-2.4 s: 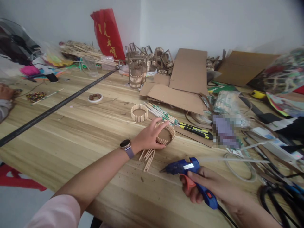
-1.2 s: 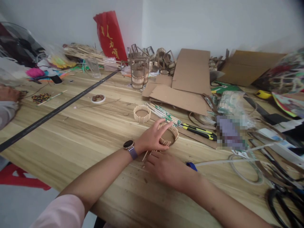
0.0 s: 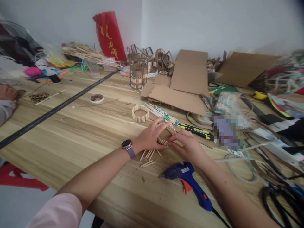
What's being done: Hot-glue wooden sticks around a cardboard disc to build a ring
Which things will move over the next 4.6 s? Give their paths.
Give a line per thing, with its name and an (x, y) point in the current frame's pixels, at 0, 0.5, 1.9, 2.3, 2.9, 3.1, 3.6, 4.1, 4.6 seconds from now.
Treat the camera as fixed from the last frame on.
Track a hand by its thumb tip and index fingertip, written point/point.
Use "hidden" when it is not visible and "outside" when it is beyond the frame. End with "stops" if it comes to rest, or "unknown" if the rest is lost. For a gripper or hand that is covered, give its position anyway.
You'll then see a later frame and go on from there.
blue hot glue gun: (185, 174) (185, 174) (185, 174) (189, 171) (195, 168) (199, 168) (197, 162) (202, 157) (200, 158)
left hand: (166, 148)/(171, 122) (167, 148)/(171, 122) (165, 148)/(171, 122) (166, 149)/(170, 121) (165, 147)/(169, 121) (165, 147)/(169, 121) (168, 150)/(170, 123) (166, 129)/(169, 130) (167, 134)/(168, 138)

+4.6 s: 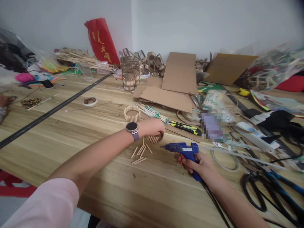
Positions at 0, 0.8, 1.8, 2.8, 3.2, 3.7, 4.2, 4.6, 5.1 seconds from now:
left hand: (158, 132)/(159, 136) (156, 129)/(156, 132) (157, 144)/(155, 115) stops
right hand: (180, 158)/(180, 157) (180, 158)/(180, 157) (179, 157)/(179, 159) (174, 154)/(173, 157) (173, 153)/(172, 155) (173, 153)/(171, 153) stops

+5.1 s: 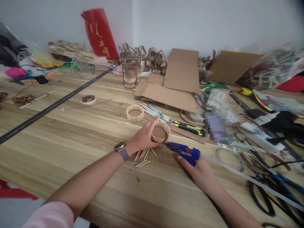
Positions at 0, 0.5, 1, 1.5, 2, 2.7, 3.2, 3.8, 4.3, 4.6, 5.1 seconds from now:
blue hot glue gun: (188, 153) (188, 154) (189, 153) (187, 169) (183, 171) stops
short wooden stick: (153, 152) (153, 152) (153, 152) (153, 152) (153, 152) (152, 149) (157, 176) stops
short wooden stick: (144, 164) (144, 164) (144, 164) (144, 164) (144, 164) (144, 164) (144, 164) hidden hidden hidden (165, 137)
left hand: (161, 146)/(159, 116) (161, 146)/(159, 117) (161, 147)/(159, 117) (161, 145)/(158, 116) (162, 144)/(155, 114) (156, 127)/(151, 114) (160, 131)/(155, 116) (159, 130)/(156, 118) (159, 130)/(156, 118) (158, 130)/(155, 117) (162, 146)/(156, 114)
right hand: (179, 155)/(175, 154) (179, 155)/(176, 156) (179, 155)/(180, 159) (185, 168)/(190, 187) (167, 157)/(166, 160) (157, 151)/(152, 152) (164, 151)/(161, 154) (134, 167)/(134, 168) (138, 166)/(136, 166) (150, 158)/(146, 161) (170, 136)/(165, 136)

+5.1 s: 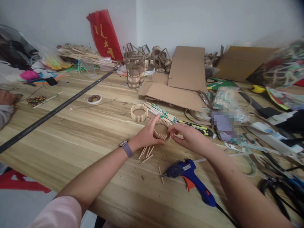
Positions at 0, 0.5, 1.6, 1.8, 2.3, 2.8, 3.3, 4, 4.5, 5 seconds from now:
blue hot glue gun: (188, 172) (188, 172) (188, 172) (188, 172) (188, 172) (187, 171) (189, 170) (200, 165) (193, 160) (190, 158)
left hand: (167, 145)/(161, 113) (166, 145)/(161, 114) (164, 145)/(162, 113) (164, 144)/(162, 114) (160, 140)/(162, 114) (165, 143)/(159, 112) (163, 141)/(157, 111) (164, 147)/(162, 113) stops
right hand: (175, 136)/(170, 135) (170, 136)/(165, 133) (169, 135)/(165, 135) (169, 135)/(165, 135) (177, 135)/(176, 137) (192, 183)/(197, 182) (195, 183)/(200, 186) (190, 168)/(191, 167) (184, 163)/(181, 157) (182, 160)/(180, 158)

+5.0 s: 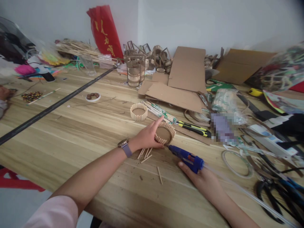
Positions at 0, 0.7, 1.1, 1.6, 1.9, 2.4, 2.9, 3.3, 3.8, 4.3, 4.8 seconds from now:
blue hot glue gun: (189, 159) (189, 159) (189, 159) (189, 159) (189, 159) (189, 158) (200, 164) (194, 165) stops
short wooden stick: (146, 158) (146, 158) (146, 158) (146, 158) (146, 158) (146, 158) (146, 158) (146, 158) (155, 152) (162, 147) (170, 142)
right hand: (181, 161)/(178, 158) (180, 161)/(177, 156) (179, 161)/(177, 156) (179, 161)/(176, 155) (179, 161)/(176, 155) (180, 160)/(176, 156) (199, 165)/(202, 180) (183, 164)/(184, 170) (137, 173)/(134, 169) (163, 147)/(157, 151) (173, 140)/(170, 141)

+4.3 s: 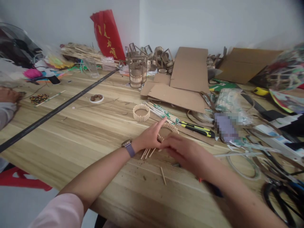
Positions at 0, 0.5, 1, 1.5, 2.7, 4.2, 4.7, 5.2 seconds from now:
blue hot glue gun: (198, 166) (198, 166) (198, 166) (198, 166) (198, 166) (203, 168) (202, 160) (199, 159)
short wooden stick: (165, 148) (172, 142) (169, 142) hidden hidden hidden hidden hidden
right hand: (166, 147)/(160, 151) (176, 141)/(173, 141) (172, 141)/(166, 138) (171, 139)/(166, 138) (179, 144)/(180, 144) (195, 179)/(190, 176) (191, 163)/(190, 164) (189, 160)/(189, 164)

